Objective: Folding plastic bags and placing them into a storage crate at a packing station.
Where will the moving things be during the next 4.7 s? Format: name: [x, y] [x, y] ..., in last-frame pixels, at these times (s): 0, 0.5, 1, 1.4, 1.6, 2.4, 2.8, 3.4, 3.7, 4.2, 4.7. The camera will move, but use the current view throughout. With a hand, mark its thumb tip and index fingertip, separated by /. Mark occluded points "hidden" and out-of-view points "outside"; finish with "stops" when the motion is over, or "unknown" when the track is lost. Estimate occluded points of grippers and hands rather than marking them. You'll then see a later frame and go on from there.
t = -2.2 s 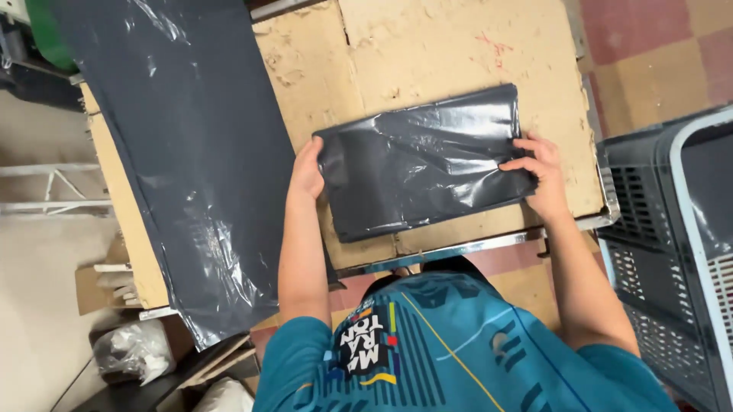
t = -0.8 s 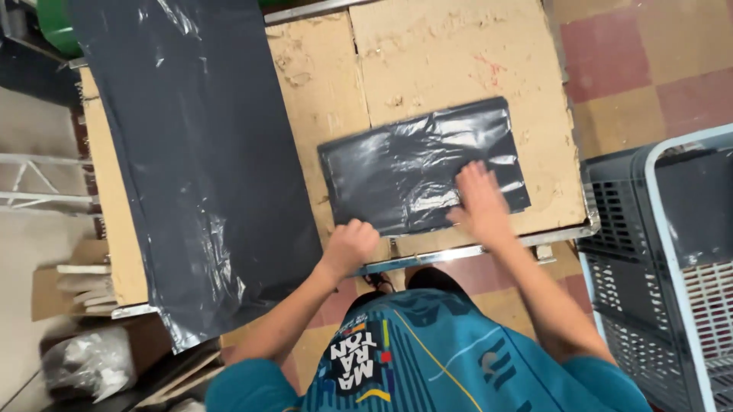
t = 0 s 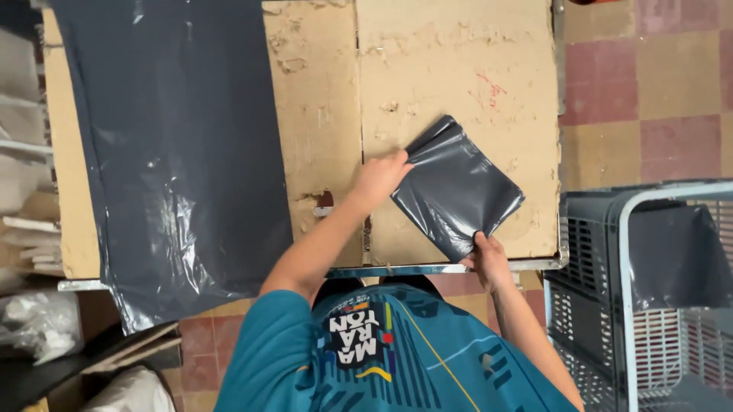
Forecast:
black plastic bag: [178, 154] [178, 154] [137, 245] [107, 282] [2, 403] [192, 119] [209, 117] [182, 113] [187, 118] [133, 161] [163, 170]
left hand: [411, 171]/[398, 164] [245, 249]/[233, 248] [119, 291]/[115, 297] [125, 298]/[120, 298] [67, 387]/[68, 383] [118, 102]/[92, 79] [94, 92]/[81, 80] [192, 131]/[188, 112] [171, 111]/[182, 105] [86, 128]/[132, 134] [156, 137]/[117, 108]
right hand: [476, 233]/[470, 238] [384, 299]/[388, 305] [279, 276]/[287, 268] [251, 313]/[260, 305] [232, 404]/[254, 358] [259, 30]/[276, 18] [262, 50]/[292, 23] [267, 2]/outside [239, 15]/[257, 0] [257, 187]/[261, 178] [208, 139]/[200, 124]

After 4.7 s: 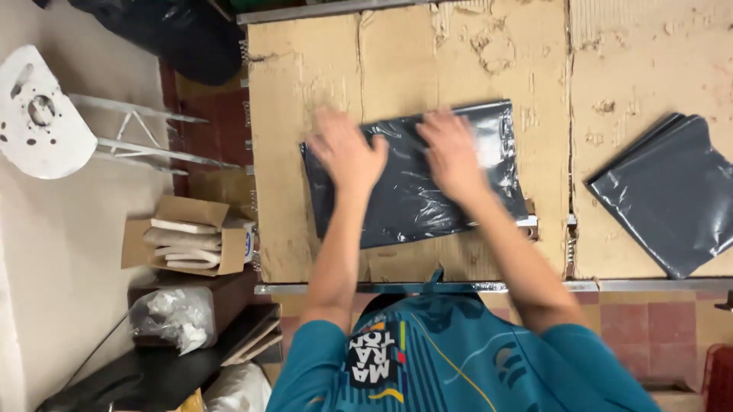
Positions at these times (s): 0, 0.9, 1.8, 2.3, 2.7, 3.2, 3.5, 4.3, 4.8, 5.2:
black plastic bag: [412, 177] [417, 218] [513, 236] [710, 198] [674, 190] outside outside outside hidden hidden
left hand: [372, 141]/[345, 113] [406, 227]/[406, 243] [474, 259]/[458, 251] [665, 154]/[638, 149] [674, 146]/[646, 118] outside outside [549, 186]/[548, 185] [420, 35]/[424, 43] outside
right hand: [432, 144]/[425, 127] [429, 282]/[422, 273] [561, 237]/[563, 223] outside outside outside outside outside outside/[718, 33] outside

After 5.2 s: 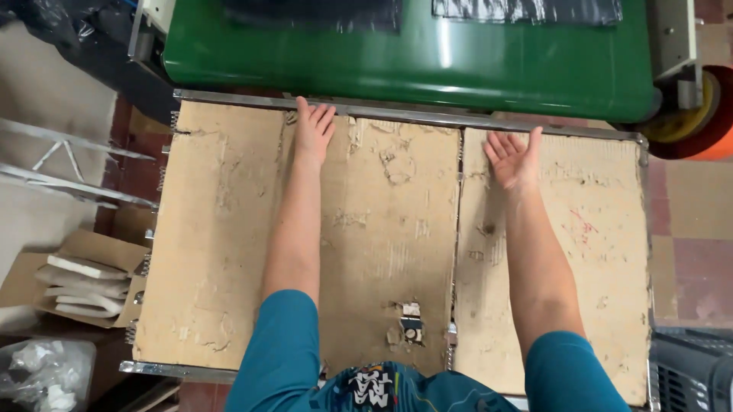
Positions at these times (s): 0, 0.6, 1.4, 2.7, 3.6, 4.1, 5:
black plastic bag: [312, 14] [296, 125] [294, 329] [268, 370] outside [313, 229] [298, 229]
black plastic bag: [527, 11] [518, 117] [527, 272] stops
left hand: [297, 96]/[316, 106] [281, 169]/[287, 173] outside outside outside [205, 202]/[225, 201] [269, 205]/[299, 204]
right hand: [543, 128]/[510, 135] [537, 204]/[532, 209] outside [366, 403]/[375, 402] outside [395, 160]/[399, 180] [349, 162]/[356, 158]

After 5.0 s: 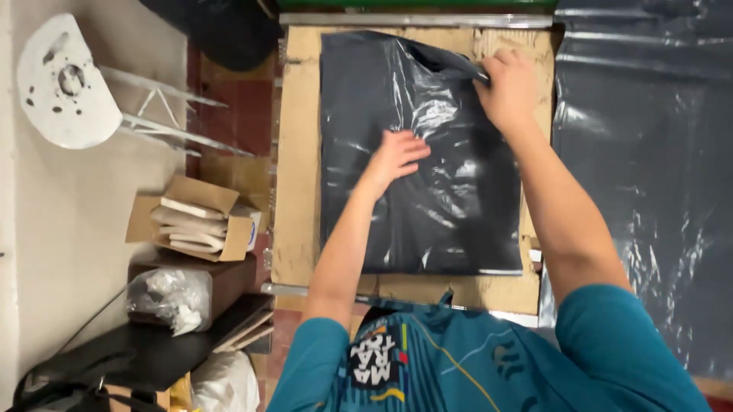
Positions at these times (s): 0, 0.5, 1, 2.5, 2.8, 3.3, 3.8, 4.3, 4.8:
black plastic bag: [419, 160] [416, 222] [415, 218] [425, 216] [420, 231] stops
black plastic bag: [653, 183] [653, 183] [653, 183] [653, 183] [606, 223] [640, 232] [605, 222] [574, 183] [567, 183]
left hand: [392, 134]/[417, 134] [296, 180]/[317, 169] [421, 202]/[413, 170] [389, 206]/[376, 195] [512, 337]/[551, 310] [659, 395]/outside [651, 293]/[627, 253] [579, 94]/[561, 87] [640, 150]/[629, 143]
right hand: [479, 81]/[490, 76] [484, 272]/[481, 253] [405, 200]/[421, 165] [485, 313]/[465, 310] [592, 339]/[576, 331] [674, 394]/[681, 386] outside outside outside

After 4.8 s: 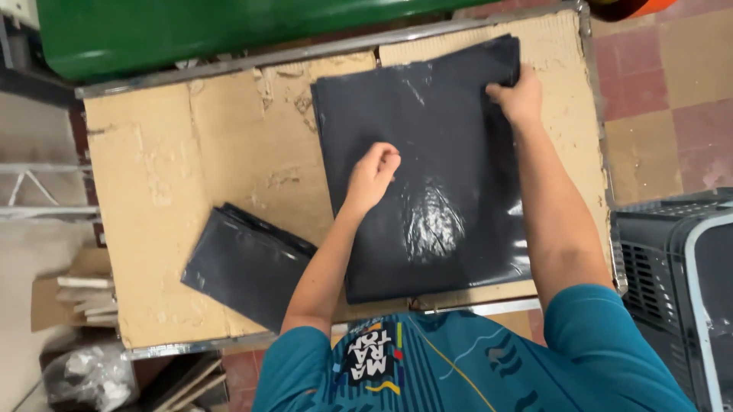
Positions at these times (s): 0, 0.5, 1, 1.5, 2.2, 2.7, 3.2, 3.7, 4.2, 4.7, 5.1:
black plastic bag: [424, 177] [429, 225] [425, 220] [460, 227] [492, 204] [460, 239] [286, 231] [275, 260] [567, 313] [687, 357] [632, 326]
left hand: [392, 153]/[388, 148] [309, 190]/[339, 189] [384, 258]/[346, 236] [460, 324]/[446, 314] [456, 215]/[431, 199] [377, 336]/[364, 331] [207, 251]/[189, 248] [254, 249]/[238, 233] outside/[638, 345] [704, 347]/[700, 324] [644, 317]/[639, 292]
right hand: [485, 90]/[507, 78] [521, 251]/[522, 249] [529, 266]/[520, 255] [451, 317]/[443, 296] [526, 249]/[514, 254] [444, 262]/[448, 248] [289, 282]/[296, 258] [291, 307]/[318, 258] [635, 398]/[649, 383] outside [686, 370]/[684, 375]

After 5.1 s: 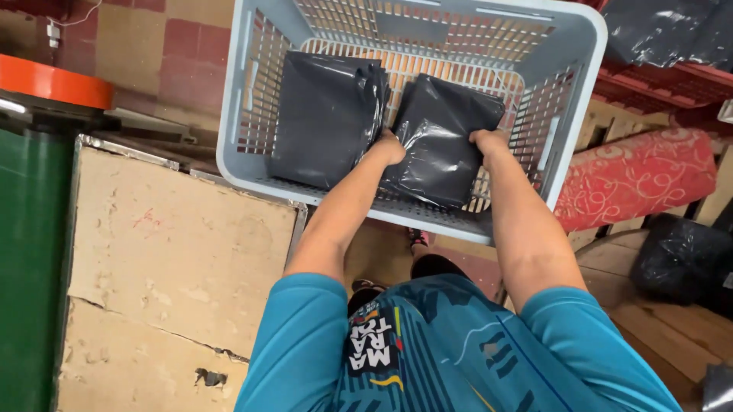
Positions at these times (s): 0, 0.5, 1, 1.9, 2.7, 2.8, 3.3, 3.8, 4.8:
black plastic bag: [441, 140] [431, 142] [422, 146] [419, 136] hidden hidden hidden hidden hidden
left hand: [402, 151]/[386, 138] [396, 171]/[394, 165] [438, 212]/[419, 202] [436, 211]/[428, 195] outside outside outside outside outside
right hand: [464, 139]/[483, 133] [459, 139]/[470, 128] [448, 115]/[454, 83] [412, 158]/[399, 114] [199, 365]/[179, 341] [199, 374]/[179, 345] [199, 374]/[189, 344] [129, 326]/[139, 319] [42, 293]/[56, 290]

